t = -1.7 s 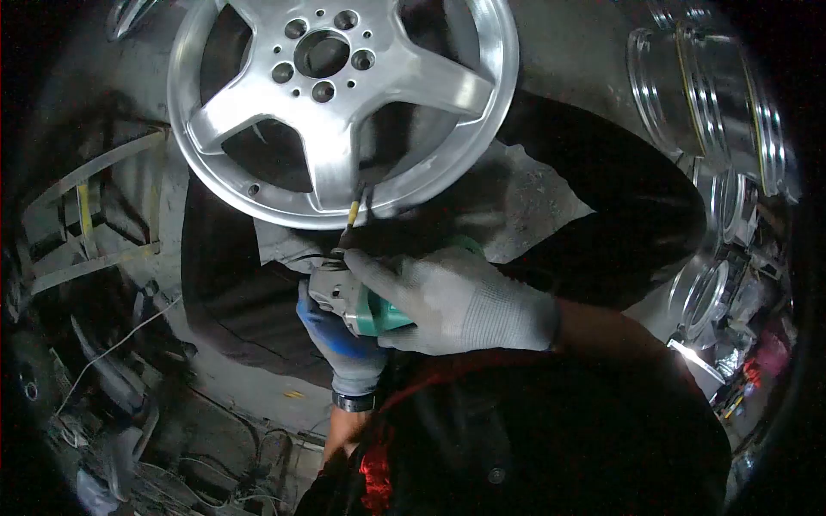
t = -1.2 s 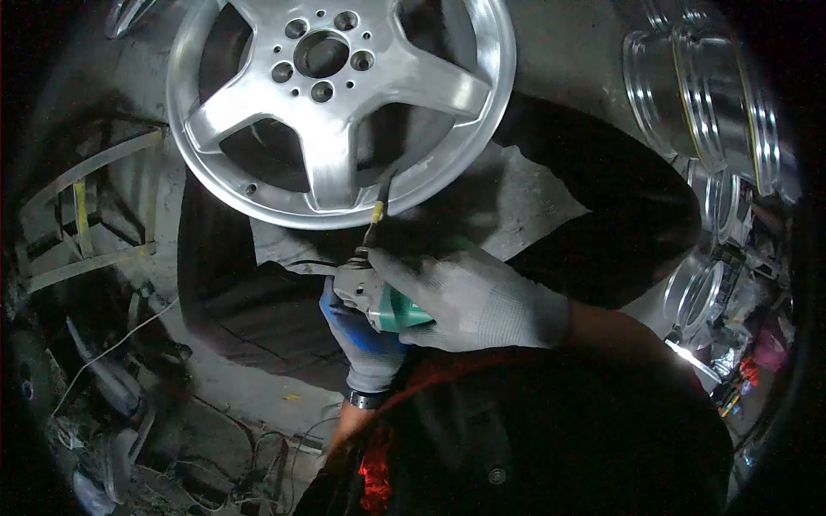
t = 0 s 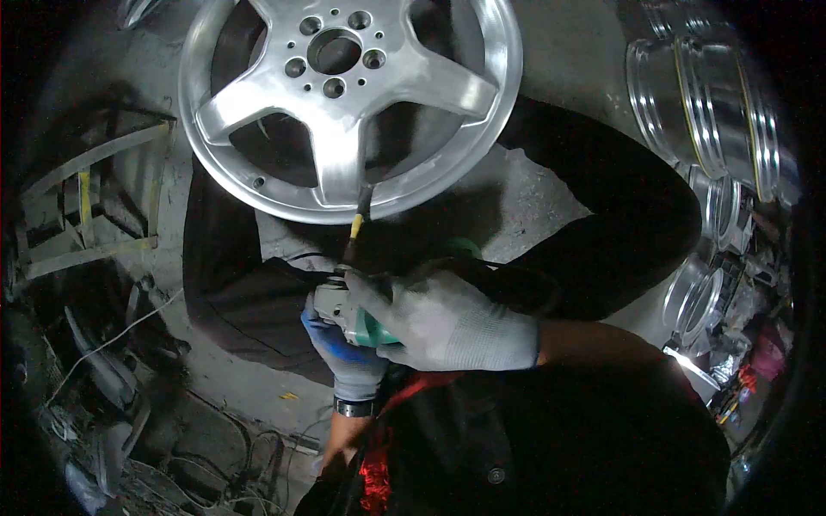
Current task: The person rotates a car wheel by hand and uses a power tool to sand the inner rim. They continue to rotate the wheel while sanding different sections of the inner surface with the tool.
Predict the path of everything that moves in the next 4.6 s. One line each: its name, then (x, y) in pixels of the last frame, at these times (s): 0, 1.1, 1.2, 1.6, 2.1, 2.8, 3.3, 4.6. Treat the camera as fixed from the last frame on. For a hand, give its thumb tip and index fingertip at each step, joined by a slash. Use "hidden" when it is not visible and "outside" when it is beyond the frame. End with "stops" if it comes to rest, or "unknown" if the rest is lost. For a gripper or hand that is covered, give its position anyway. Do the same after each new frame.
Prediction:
green and grey angle grinder with sanding bit: (356, 316) (363, 322) (356, 324) (346, 320) (355, 325) (368, 304) (379, 295) (363, 296)
left hand: (309, 299)/(333, 279) (327, 298)/(350, 286) (324, 305)/(347, 289) (305, 298)/(323, 284) (314, 307)/(333, 289) (326, 288)/(346, 271) (331, 277)/(353, 257) (313, 281)/(335, 256)
right hand: (390, 344)/(361, 272) (394, 346)/(368, 283) (390, 352)/(359, 287) (374, 351)/(349, 279) (390, 355)/(363, 283) (403, 333)/(375, 256) (415, 325)/(383, 243) (400, 324)/(374, 246)

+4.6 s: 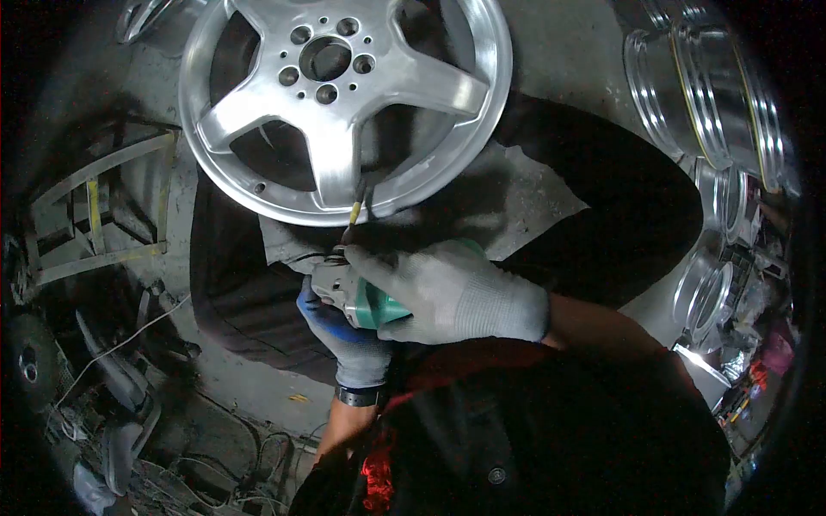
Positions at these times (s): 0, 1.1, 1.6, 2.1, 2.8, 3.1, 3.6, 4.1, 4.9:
green and grey angle grinder with sanding bit: (357, 295) (358, 292) (379, 286) (363, 294) (349, 308) (361, 314) (347, 315) (362, 319) (371, 321)
left hand: (311, 282)/(332, 258) (309, 280)/(327, 256) (334, 273)/(351, 252) (317, 279)/(333, 259) (303, 295)/(324, 270) (319, 302)/(340, 278) (310, 298)/(325, 281) (326, 304)/(347, 284) (333, 310)/(347, 291)
right hand: (391, 322)/(366, 246) (394, 319)/(365, 243) (415, 316)/(386, 240) (395, 322)/(371, 246) (379, 332)/(356, 259) (393, 341)/(365, 268) (378, 342)/(351, 268) (397, 345)/(366, 275) (404, 350)/(358, 283)

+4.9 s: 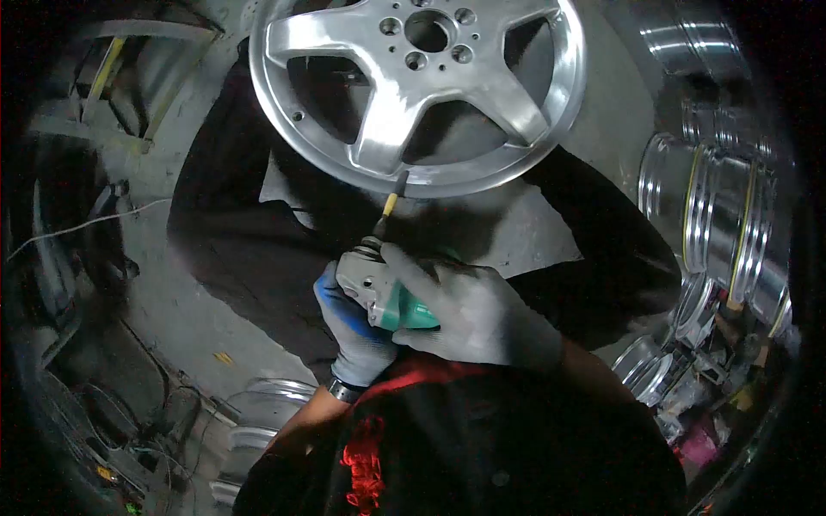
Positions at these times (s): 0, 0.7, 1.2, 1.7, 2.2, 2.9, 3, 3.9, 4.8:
green and grey angle grinder with sanding bit: (383, 292) (397, 289) (399, 295) (409, 291) (394, 295) (392, 296) (417, 286) (394, 282) (435, 267)
left hand: (336, 268)/(360, 254) (357, 264)/(377, 256) (356, 264)/(380, 254) (371, 258)/(398, 250) (368, 271)/(383, 255) (336, 266)/(378, 250) (375, 259)/(410, 248) (347, 248)/(385, 237) (380, 231)/(417, 223)
right hand: (411, 331)/(399, 245) (424, 333)/(411, 244) (425, 328)/(421, 244) (435, 328)/(434, 245) (427, 339)/(410, 254) (421, 336)/(409, 251) (440, 326)/(436, 236) (428, 314)/(406, 228) (459, 309)/(448, 215)

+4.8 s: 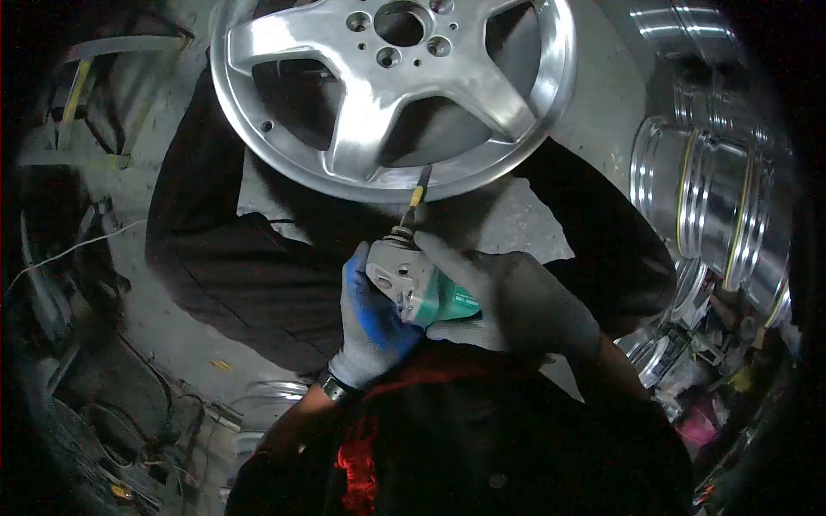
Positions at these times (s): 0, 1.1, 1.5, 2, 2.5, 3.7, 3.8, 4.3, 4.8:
green and grey angle grinder with sanding bit: (416, 285) (405, 282) (408, 275) (414, 269) (413, 262) (404, 252) (417, 249) stops
left hand: (357, 248)/(395, 237) (347, 246)/(387, 233) (364, 249)/(388, 230) (400, 263)/(380, 229) (356, 233)/(390, 219) (386, 236)/(400, 221) (390, 233)/(407, 217) (387, 231)/(408, 214) (368, 223)/(409, 214)
right hand: (442, 327)/(426, 232) (432, 324)/(415, 226) (437, 320)/(417, 216) (443, 313)/(423, 204) (444, 306)/(422, 199) (447, 297)/(414, 193) (454, 294)/(423, 188) (464, 297)/(428, 189) (465, 295)/(428, 193)

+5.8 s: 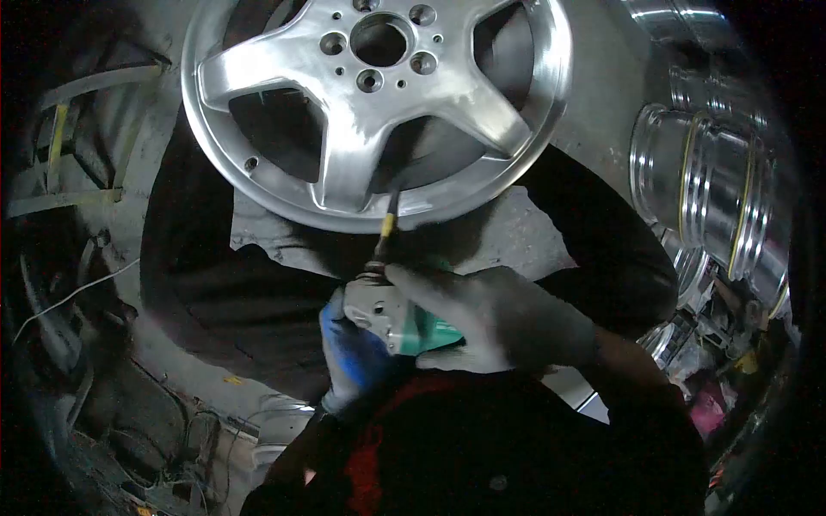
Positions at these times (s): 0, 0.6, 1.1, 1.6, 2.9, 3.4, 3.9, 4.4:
green and grey angle grinder with sanding bit: (395, 317) (414, 320) (392, 324) (400, 321) (402, 309) (409, 301) (407, 295) (403, 296)
left hand: (352, 292)/(376, 279) (380, 297)/(395, 288) (378, 305)/(384, 286) (395, 310)/(390, 286) (399, 299)/(384, 271) (414, 299)/(393, 263) (405, 293)/(393, 261) (410, 302)/(387, 261)
right hand: (438, 354)/(402, 260) (443, 358)/(414, 267) (432, 361)/(399, 272) (443, 362)/(411, 270) (442, 352)/(410, 254) (447, 342)/(419, 242) (449, 338)/(411, 239) (449, 341)/(408, 240)

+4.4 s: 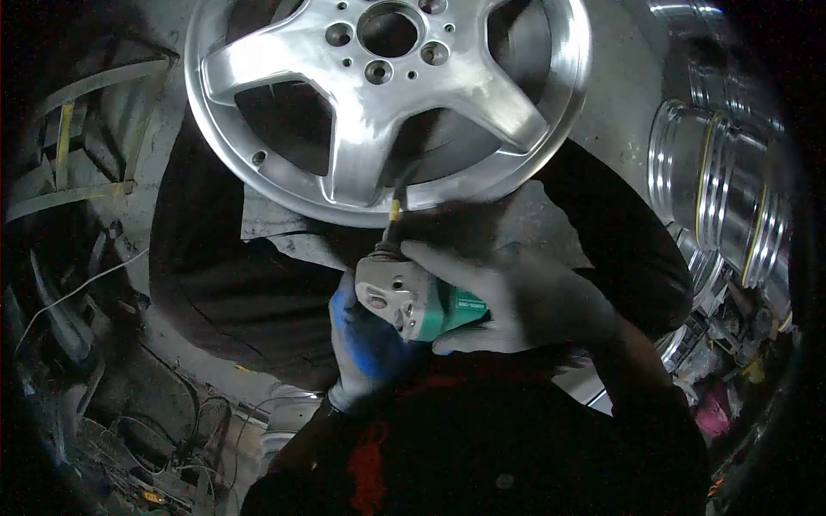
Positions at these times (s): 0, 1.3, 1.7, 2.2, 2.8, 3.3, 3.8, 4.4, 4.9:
green and grey angle grinder with sanding bit: (410, 298) (394, 319) (388, 324) (375, 330) (356, 337) (382, 336) (348, 344) (371, 346) (373, 349)
left hand: (418, 304)/(396, 260) (348, 307)/(376, 281) (376, 314)/(378, 284) (382, 323)/(354, 285) (321, 310)/(344, 293) (333, 305)/(360, 291) (298, 312)/(331, 296) (327, 311)/(358, 298) (322, 317)/(354, 301)
right hand: (456, 345)/(417, 241) (433, 355)/(403, 265) (427, 362)/(395, 269) (413, 367)/(392, 279) (398, 375)/(373, 290) (414, 378)/(399, 294) (383, 378)/(368, 302) (404, 382)/(389, 304) (408, 387)/(390, 312)

